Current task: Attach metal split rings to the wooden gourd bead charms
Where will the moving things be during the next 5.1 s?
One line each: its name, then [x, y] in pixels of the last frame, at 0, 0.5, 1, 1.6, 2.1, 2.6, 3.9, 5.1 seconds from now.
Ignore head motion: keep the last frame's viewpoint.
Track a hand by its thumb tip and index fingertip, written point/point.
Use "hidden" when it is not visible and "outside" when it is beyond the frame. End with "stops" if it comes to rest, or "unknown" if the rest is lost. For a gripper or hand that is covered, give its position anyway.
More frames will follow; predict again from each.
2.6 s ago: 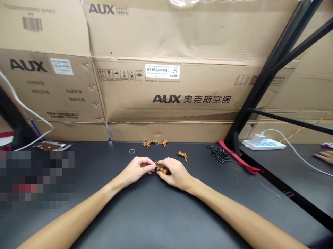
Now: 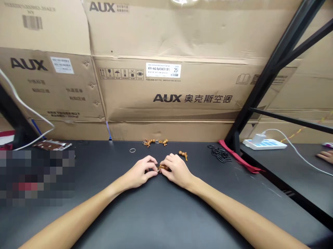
wooden gourd bead charm: [163, 167] [163, 167] [163, 169] [163, 168] [163, 167] [158, 157] [163, 143] [163, 143]
metal split ring: [158, 169] [158, 169] [158, 169] [157, 168] [158, 167] [154, 157] hidden hidden
metal split ring: [133, 150] [133, 150] [133, 150] [133, 150] [133, 150] [133, 150] [133, 150] [144, 153]
left hand: [157, 171]/[157, 175] [158, 171]/[157, 176] [159, 173]/[156, 177] [159, 173]/[156, 177] [157, 169]/[156, 174] [157, 171]/[157, 167] [154, 170]/[155, 161] [147, 162]/[147, 154]
right hand: [161, 168]/[161, 168] [162, 168]/[162, 168] [161, 170]/[161, 171] [161, 170]/[161, 170] [162, 167]/[162, 166] [159, 172]/[159, 168] [159, 171]/[158, 159] [172, 159]/[168, 155]

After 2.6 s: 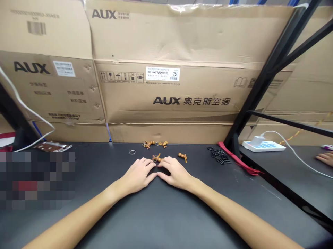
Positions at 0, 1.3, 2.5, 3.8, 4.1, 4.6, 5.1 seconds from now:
wooden gourd bead charm: [158, 159] [162, 145] stops
wooden gourd bead charm: [183, 156] [183, 156] hidden [163, 166] stops
metal split ring: [132, 152] [132, 152] [144, 155] [152, 168] [153, 168] [152, 165] [155, 170]
left hand: [157, 173]/[156, 169] [153, 172]/[155, 163] [147, 164]/[146, 156] [153, 168]/[150, 172] [153, 168]/[150, 172] [150, 163]/[150, 168] [150, 163]/[150, 167]
right hand: [159, 174]/[159, 170] [159, 173]/[157, 161] [171, 161]/[168, 157] [164, 167]/[163, 166] stops

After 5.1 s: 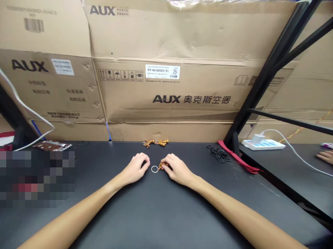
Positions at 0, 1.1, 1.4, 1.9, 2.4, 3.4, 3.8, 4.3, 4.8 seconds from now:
left hand: [150, 162]/[150, 165] [151, 169]/[150, 174] [149, 169]/[152, 172] [154, 165]/[154, 170] [155, 165]/[154, 170] [157, 168]/[155, 173] stops
right hand: [164, 165]/[162, 165] [164, 165]/[161, 166] [163, 166]/[161, 167] [162, 167]/[162, 167] [161, 168]/[160, 166] [160, 168]/[158, 170] [160, 168]/[159, 169] [159, 169]/[156, 169] [161, 167]/[159, 166]

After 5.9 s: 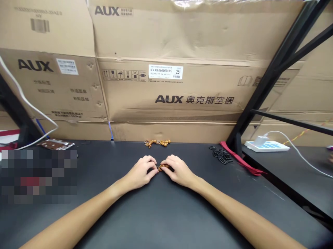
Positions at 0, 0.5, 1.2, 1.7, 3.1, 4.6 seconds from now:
wooden gourd bead charm: [162, 167] [161, 166] [160, 162] [159, 144] stops
metal split ring: [158, 169] [157, 167] [154, 163] [153, 145] hidden hidden
wooden gourd bead charm: [151, 143] [151, 143] [151, 143] [151, 143] [151, 143] [166, 163]
left hand: [158, 170]/[157, 174] [156, 168]/[156, 172] [153, 165]/[153, 167] [152, 166]/[152, 157] [150, 152]/[148, 143] [162, 164]/[162, 168]
right hand: [163, 168]/[161, 167] [163, 167]/[162, 166] [165, 163]/[165, 162] [161, 171]/[160, 158] [161, 171]/[161, 157] [168, 160]/[169, 164]

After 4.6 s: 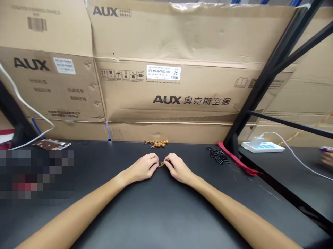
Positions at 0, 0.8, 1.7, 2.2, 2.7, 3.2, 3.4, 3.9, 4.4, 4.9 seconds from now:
wooden gourd bead charm: [156, 145] [156, 145] [156, 145] [156, 145] [156, 145] [156, 145] [156, 145] [156, 145] [156, 145] [158, 153]
wooden gourd bead charm: [163, 163] [164, 164] [161, 165] [161, 166] [160, 166] [160, 166] [158, 167] [164, 165] [168, 159] [168, 157]
metal split ring: [159, 164] [160, 164] [160, 163] [159, 164] [159, 164] [159, 164] [156, 163] [149, 159] [144, 155] [139, 151]
left hand: [159, 164]/[159, 169] [160, 162]/[159, 166] [160, 164]/[160, 165] [159, 164]/[159, 165] [158, 164]/[158, 167] [158, 164]/[158, 167] [155, 161]/[155, 165] [150, 158]/[151, 155] [145, 152]/[145, 151] [152, 161]/[156, 160]
right hand: [166, 161]/[166, 165] [166, 161]/[164, 162] [161, 168]/[161, 171] [161, 167]/[160, 170] [161, 168]/[159, 170] [161, 167]/[158, 169] [160, 170]/[158, 171] [163, 167]/[161, 166] [166, 159]/[167, 159] [169, 158]/[168, 158]

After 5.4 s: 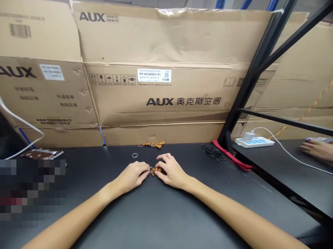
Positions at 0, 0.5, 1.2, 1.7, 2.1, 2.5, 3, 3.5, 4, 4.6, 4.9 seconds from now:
right hand: [156, 173]/[157, 170] [157, 171]/[155, 172] [158, 169]/[157, 170] [157, 167]/[155, 169] [155, 172]/[155, 174] [158, 166]/[158, 169] [158, 167]/[157, 168] [157, 169]/[157, 168] [157, 169]/[156, 168] [158, 167]/[157, 167] [156, 170]/[155, 169]

